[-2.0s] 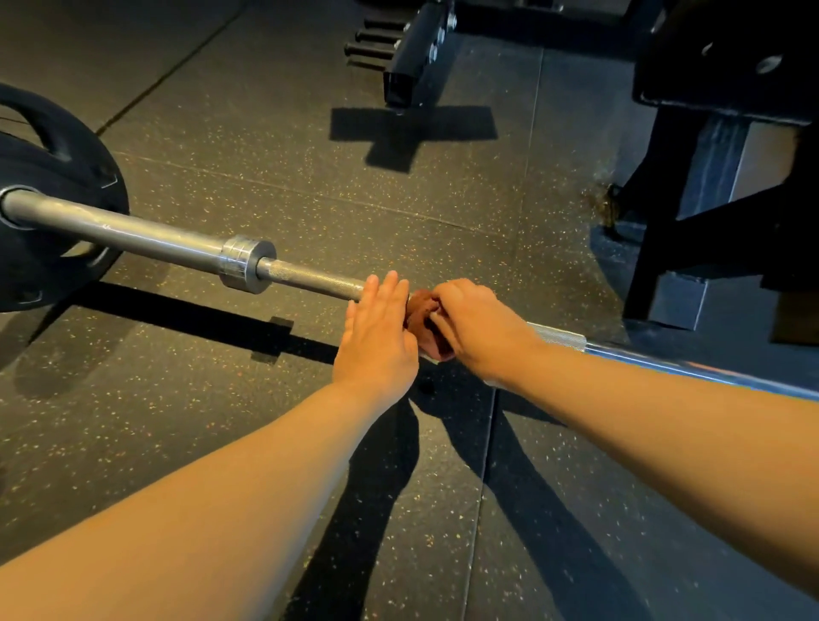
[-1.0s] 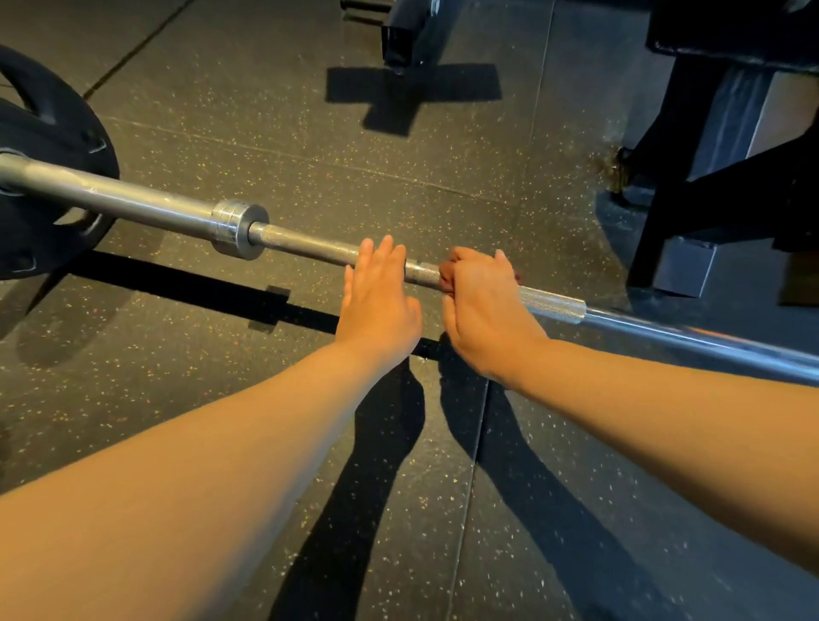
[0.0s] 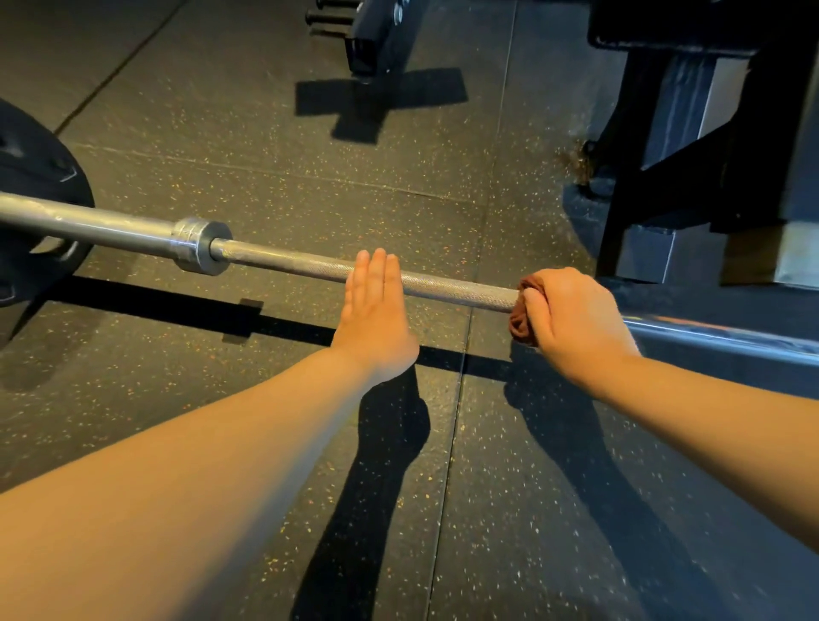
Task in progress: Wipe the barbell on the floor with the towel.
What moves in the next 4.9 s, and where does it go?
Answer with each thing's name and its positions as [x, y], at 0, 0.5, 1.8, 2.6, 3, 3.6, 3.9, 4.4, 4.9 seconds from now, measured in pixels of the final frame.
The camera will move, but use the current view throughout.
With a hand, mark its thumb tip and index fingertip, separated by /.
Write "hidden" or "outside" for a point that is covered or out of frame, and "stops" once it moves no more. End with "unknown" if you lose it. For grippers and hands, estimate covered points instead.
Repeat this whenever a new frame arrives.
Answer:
reddish-brown towel: [526, 311] [559, 318] [352, 278] [322, 258] [325, 253] [308, 262] [387, 262] [347, 265] [294, 267]
left hand: [398, 328]/[384, 253] [396, 318]/[397, 270] [298, 282]/[300, 253] [282, 230]/[291, 255] [284, 227]/[293, 252] [276, 243]/[276, 257] [278, 254]/[278, 243] [260, 289]/[263, 230] [235, 305]/[233, 240]
right hand: [529, 285]/[528, 309] [567, 311]/[558, 305] [351, 283]/[358, 259] [316, 248]/[321, 258] [318, 252]/[322, 254] [314, 274]/[323, 265] [349, 276]/[353, 264] [358, 247]/[365, 260] [298, 252]/[298, 269]

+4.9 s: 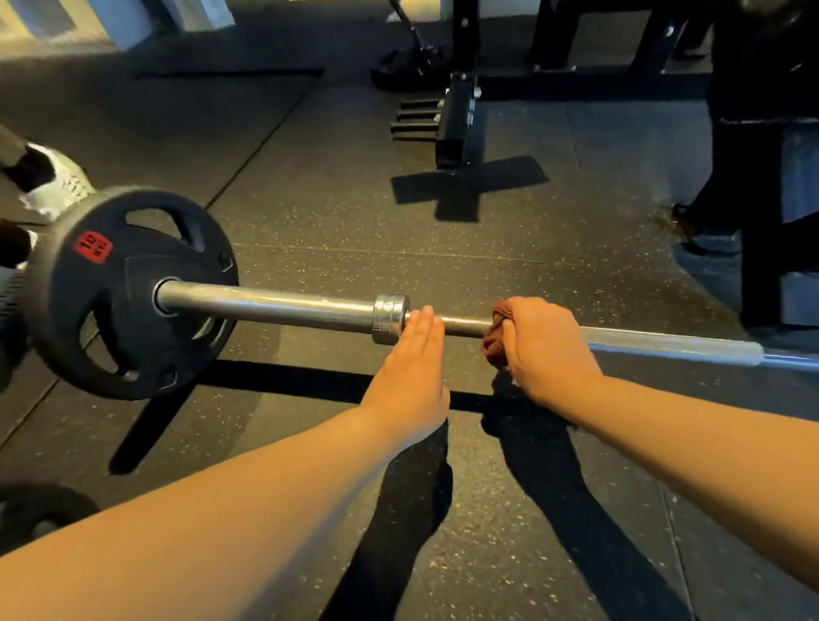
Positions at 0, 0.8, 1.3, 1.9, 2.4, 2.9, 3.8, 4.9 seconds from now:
reddish-brown towel: [499, 333] [465, 344] [479, 341] [570, 336] [603, 323] [513, 330] [448, 318] [270, 287]
left hand: [438, 375]/[434, 311] [444, 385]/[430, 315] [462, 384]/[446, 317] [501, 387]/[504, 320] [509, 388]/[504, 319] [496, 355]/[497, 322] [424, 334]/[428, 315] [250, 290]/[250, 301]
right hand: [507, 317]/[501, 334] [474, 349]/[459, 311] [484, 345]/[477, 319] [575, 341]/[566, 341] [609, 334]/[599, 348] [511, 333]/[507, 335] [520, 290]/[506, 295] [333, 290]/[354, 312]

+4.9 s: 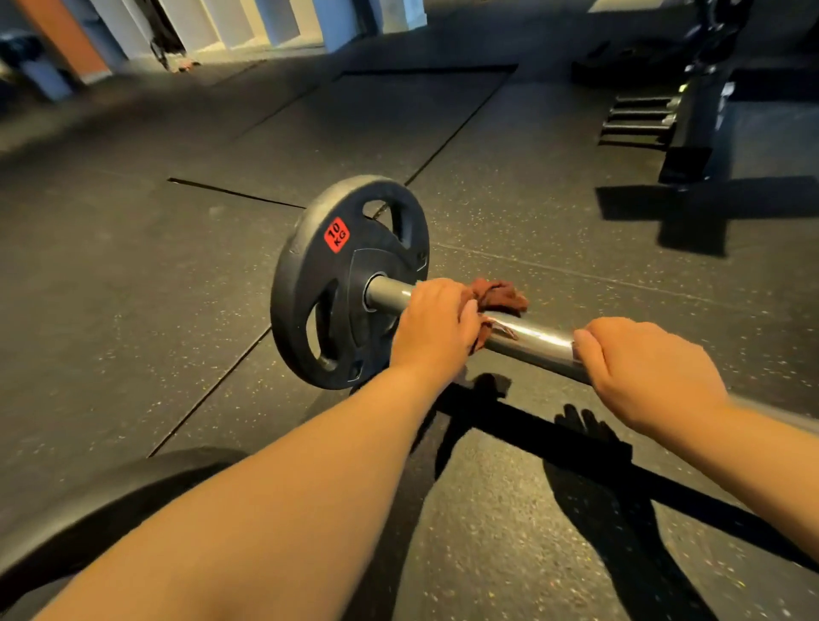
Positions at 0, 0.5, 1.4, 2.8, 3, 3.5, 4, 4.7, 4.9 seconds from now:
reddish-brown towel: [490, 305] [422, 277] [525, 315] [597, 328] [541, 312] [514, 312] [461, 297] [420, 281] [553, 322]
left hand: [468, 304]/[464, 316] [404, 287]/[407, 299] [503, 327]/[510, 313] [584, 346]/[585, 330] [518, 316]/[519, 318] [493, 318]/[497, 309] [437, 300]/[443, 295] [420, 299]/[425, 279] [544, 343]/[551, 317]
right hand: [581, 328]/[594, 359] [572, 329]/[592, 360] [571, 333]/[589, 357] [616, 313]/[612, 348] [617, 321]/[618, 354] [621, 325]/[610, 349] [613, 331]/[607, 349] [612, 328]/[603, 346] [610, 327]/[601, 338]

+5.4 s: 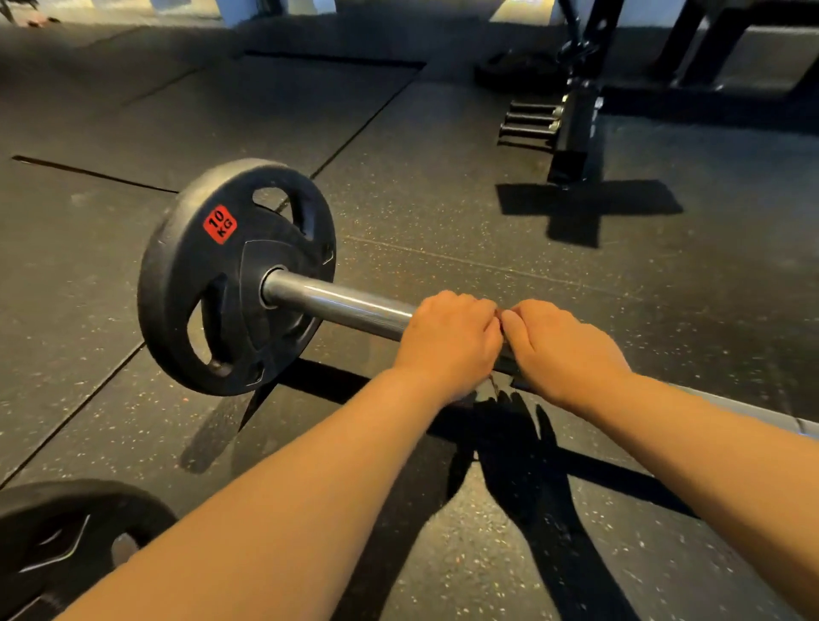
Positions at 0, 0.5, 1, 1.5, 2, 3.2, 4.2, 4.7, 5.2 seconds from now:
reddish-brown towel: [495, 312] [518, 319] [566, 343] [634, 368] [756, 409] [652, 386] [809, 450] [806, 450] [799, 472]
left hand: [490, 311]/[482, 330] [507, 335]/[509, 337] [616, 381]/[601, 379] [669, 391]/[649, 380] [782, 425]/[761, 404] [713, 411]/[703, 383] [797, 434]/[781, 391] [780, 448]/[802, 385] [778, 466]/[794, 407]
right hand: [504, 312]/[509, 337] [565, 357]/[557, 366] [641, 408]/[639, 392] [758, 436]/[764, 430] [812, 456]/[808, 437] outside outside outside [810, 462]/[797, 406]

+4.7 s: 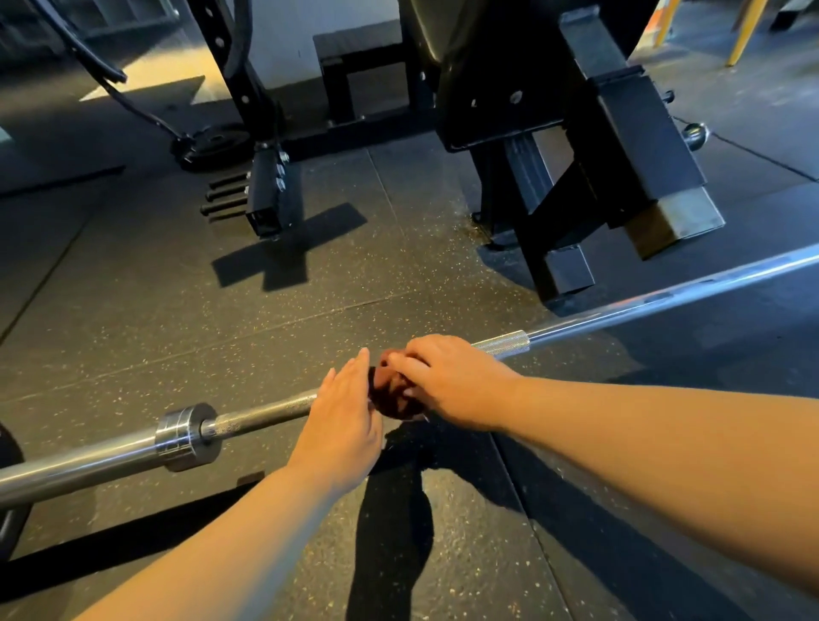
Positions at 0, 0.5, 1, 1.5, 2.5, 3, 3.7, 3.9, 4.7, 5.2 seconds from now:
reddish-brown towel: [394, 388] [402, 404] [425, 390] [450, 382] [339, 417] [278, 433] [232, 438] [156, 453] [145, 432] outside
left hand: [368, 400]/[368, 347] [379, 411]/[379, 362] [386, 405]/[374, 353] [388, 407]/[378, 357] [312, 440]/[306, 373] [257, 449]/[251, 388] [133, 475]/[132, 416] [123, 474]/[115, 417] [130, 435]/[139, 418] outside/[13, 466]
right hand: [411, 388]/[398, 356] [404, 393]/[383, 359] [427, 382]/[417, 364] [448, 375]/[445, 370] [338, 398]/[338, 393] [288, 436]/[282, 411] [219, 391]/[239, 399] [134, 415]/[145, 423] [135, 379]/[134, 355] [101, 408]/[99, 406]

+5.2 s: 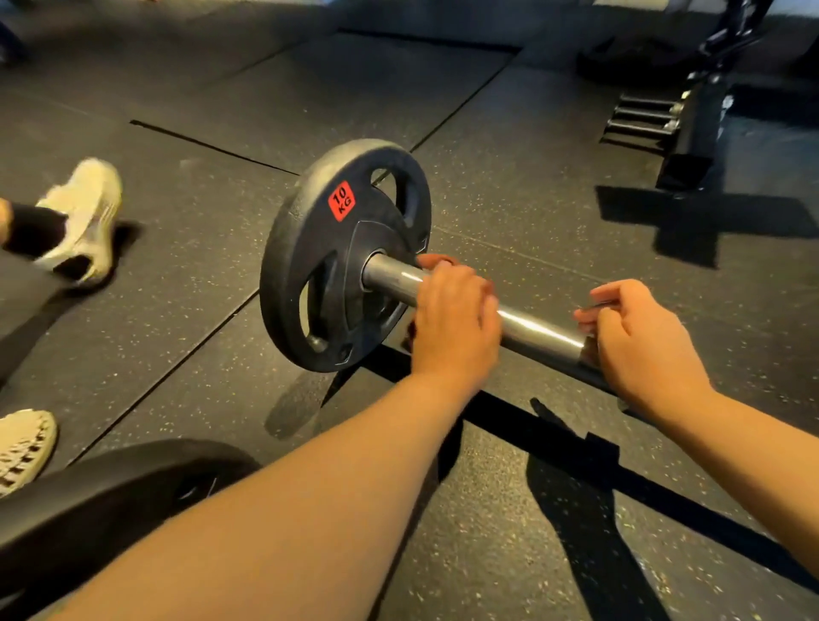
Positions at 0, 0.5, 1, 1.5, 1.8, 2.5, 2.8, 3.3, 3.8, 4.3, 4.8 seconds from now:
reddish-brown towel: [433, 266] [511, 297] [645, 468] [736, 564] [690, 597] outside outside outside outside outside outside
left hand: [486, 299]/[486, 299] [510, 326]/[517, 307] [678, 512]/[690, 475] [704, 513]/[698, 465] [643, 556]/[680, 593] [530, 620]/outside outside outside outside outside outside
right hand: [607, 306]/[589, 298] [597, 315]/[583, 310] [674, 448]/[642, 468] [780, 533]/[771, 523] [754, 502]/[728, 500] [738, 579]/[740, 585] outside outside outside outside outside

